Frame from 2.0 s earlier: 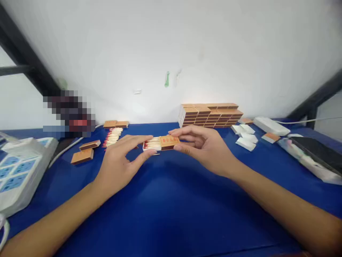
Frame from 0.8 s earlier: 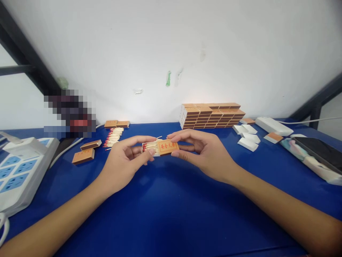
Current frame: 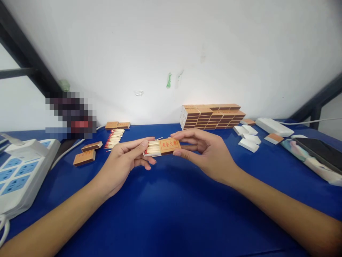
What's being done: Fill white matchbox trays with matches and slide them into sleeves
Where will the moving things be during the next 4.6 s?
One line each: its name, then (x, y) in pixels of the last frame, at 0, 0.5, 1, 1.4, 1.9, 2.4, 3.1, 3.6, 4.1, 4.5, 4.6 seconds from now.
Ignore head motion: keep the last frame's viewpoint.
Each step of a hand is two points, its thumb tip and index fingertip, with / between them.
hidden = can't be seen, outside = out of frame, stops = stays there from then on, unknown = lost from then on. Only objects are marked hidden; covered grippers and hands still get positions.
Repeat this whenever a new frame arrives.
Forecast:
orange matchbox sleeve with red lettering: (169, 146) (174, 144) (167, 145) (159, 161) (159, 167) (221, 106) (228, 105) (231, 104) stops
white tray full of matches: (152, 148) (157, 148) (155, 150) (154, 169) (150, 173) hidden hidden hidden hidden hidden hidden
white matchbox tray: (249, 145) (249, 145) (249, 145) (249, 145) (249, 145) (249, 145) (249, 145) (249, 145) (226, 143) (223, 144) (223, 144)
white matchbox tray: (252, 138) (252, 138) (252, 138) (252, 138) (252, 138) (252, 138) (252, 138) (251, 145) (250, 153) (248, 152) (246, 151)
white matchbox tray: (240, 130) (240, 130) (240, 130) (240, 130) (240, 130) (240, 130) (240, 130) (237, 127) (232, 123) (249, 114) (249, 114)
left hand: (152, 143)/(157, 139) (159, 150)/(161, 138) (164, 158)/(162, 139) (171, 181)/(169, 145) (163, 176)/(173, 161) (164, 156)/(164, 161) (164, 160)/(162, 163) (166, 161)/(163, 165) stops
right hand: (176, 154)/(175, 140) (175, 151)/(177, 138) (173, 156)/(168, 130) (165, 172)/(149, 148) (166, 177)/(155, 160) (231, 106)/(227, 105) (231, 109)/(230, 110) unknown

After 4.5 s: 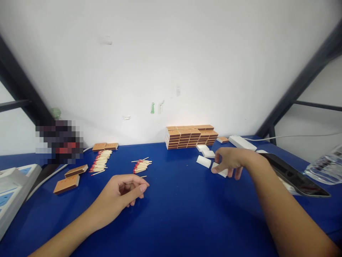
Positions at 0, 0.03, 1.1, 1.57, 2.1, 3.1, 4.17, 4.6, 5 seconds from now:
white matchbox tray: (204, 162) (204, 162) (184, 157) stops
white matchbox tray: (220, 170) (219, 169) (201, 165) stops
orange matchbox: hidden hidden (243, 153) (238, 154) (233, 153) (223, 151) (223, 151) (223, 150) (223, 146)
orange matchbox: (222, 139) (222, 139) (222, 139) (222, 139) (222, 139) (229, 132) (210, 128) stops
left hand: (149, 185)/(148, 188) (149, 185)/(148, 189) (151, 189)/(151, 192) (151, 190)/(150, 193) stops
right hand: (211, 173)/(217, 164) (210, 173)/(216, 163) (238, 151)/(242, 148) (232, 152)/(239, 146) unknown

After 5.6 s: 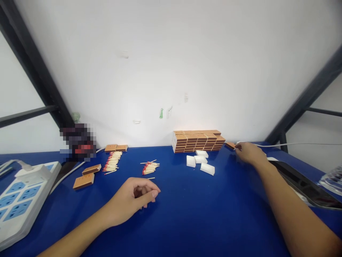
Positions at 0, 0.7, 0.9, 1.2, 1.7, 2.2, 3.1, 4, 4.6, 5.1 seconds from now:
white matchbox tray: (191, 161) (190, 161) (191, 161) (181, 162) (167, 186) (170, 200) (144, 191) (145, 190) (151, 184) (154, 192)
white matchbox tray: (201, 159) (201, 159) (195, 162) (186, 166) (169, 174) (174, 175) (177, 164) stops
red-tipped match: (151, 178) (151, 178) (151, 178) hidden hidden hidden hidden (152, 177) (150, 187) (152, 195)
left hand: (160, 191)/(160, 195) (143, 174)/(144, 170) (145, 178)/(148, 174) (150, 188)/(153, 181) (157, 202)/(160, 185) (163, 219)/(167, 189) (145, 202)/(140, 188) (144, 203)/(139, 191) (146, 192)/(146, 183) (150, 199)/(147, 192)
right hand: (236, 149)/(234, 151) (190, 160)/(197, 160) (187, 163)/(195, 162) (185, 168)/(187, 169) (181, 190)/(175, 196) (173, 179)/(169, 179) (156, 176)/(157, 177) (158, 175)/(159, 176) (158, 184)/(160, 186) (155, 174)/(153, 174)

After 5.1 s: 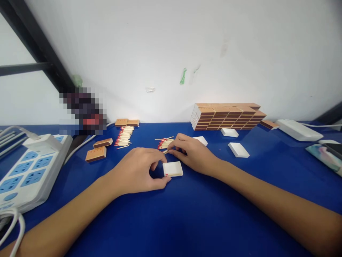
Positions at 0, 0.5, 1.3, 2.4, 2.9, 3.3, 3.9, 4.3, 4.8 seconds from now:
white matchbox tray: (173, 169) (172, 168) (171, 165) (175, 173) (166, 159) (167, 165) (168, 165) (167, 164) (164, 159)
red-tipped match: (167, 151) (170, 154) (172, 153) (176, 178) hidden hidden hidden hidden hidden
red-tipped match: hidden (169, 151) (169, 151) (167, 152) (170, 151) (168, 168) hidden hidden hidden
left hand: (168, 177)/(164, 169) (168, 176)/(164, 168) (167, 172)/(163, 164) (170, 182)/(166, 171) (162, 167)/(156, 162) (163, 172)/(157, 166) (163, 172)/(157, 165) (162, 170)/(158, 164) (160, 167)/(154, 161)
right hand: (172, 150)/(169, 151) (178, 154)/(178, 155) (179, 151)/(180, 153) (174, 152)/(175, 153) (177, 150)/(178, 153) (172, 149)/(166, 148) (171, 149)/(165, 147) (170, 150)/(170, 152) (173, 151)/(173, 153)

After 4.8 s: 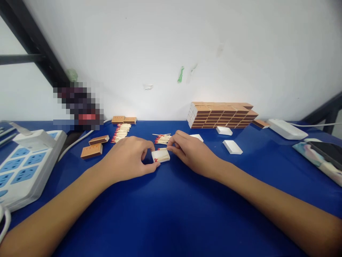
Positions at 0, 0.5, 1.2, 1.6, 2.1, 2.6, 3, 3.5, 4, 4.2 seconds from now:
red-tipped match: hidden hidden hidden hidden hidden (162, 145) (160, 158) hidden hidden hidden
left hand: (157, 163)/(152, 158) (157, 165)/(151, 161) (157, 170)/(152, 161) (152, 168)/(148, 159) (158, 170)/(152, 161) (156, 166)/(153, 159) stops

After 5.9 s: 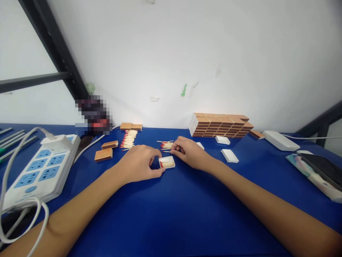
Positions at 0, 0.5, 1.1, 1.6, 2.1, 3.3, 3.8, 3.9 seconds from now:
white matchbox tray: (167, 163) (164, 159) (165, 161) (165, 160) (164, 159) (164, 155) (163, 156) (165, 159)
red-tipped match: hidden hidden hidden hidden (166, 149) (171, 152) (169, 151) (166, 157)
left hand: (162, 168)/(160, 163) (160, 165)/(159, 159) (161, 167)/(159, 162) (160, 166)/(158, 162) (160, 164)/(158, 159) (158, 159)/(156, 152) (158, 162)/(157, 155) (160, 164)/(159, 157)

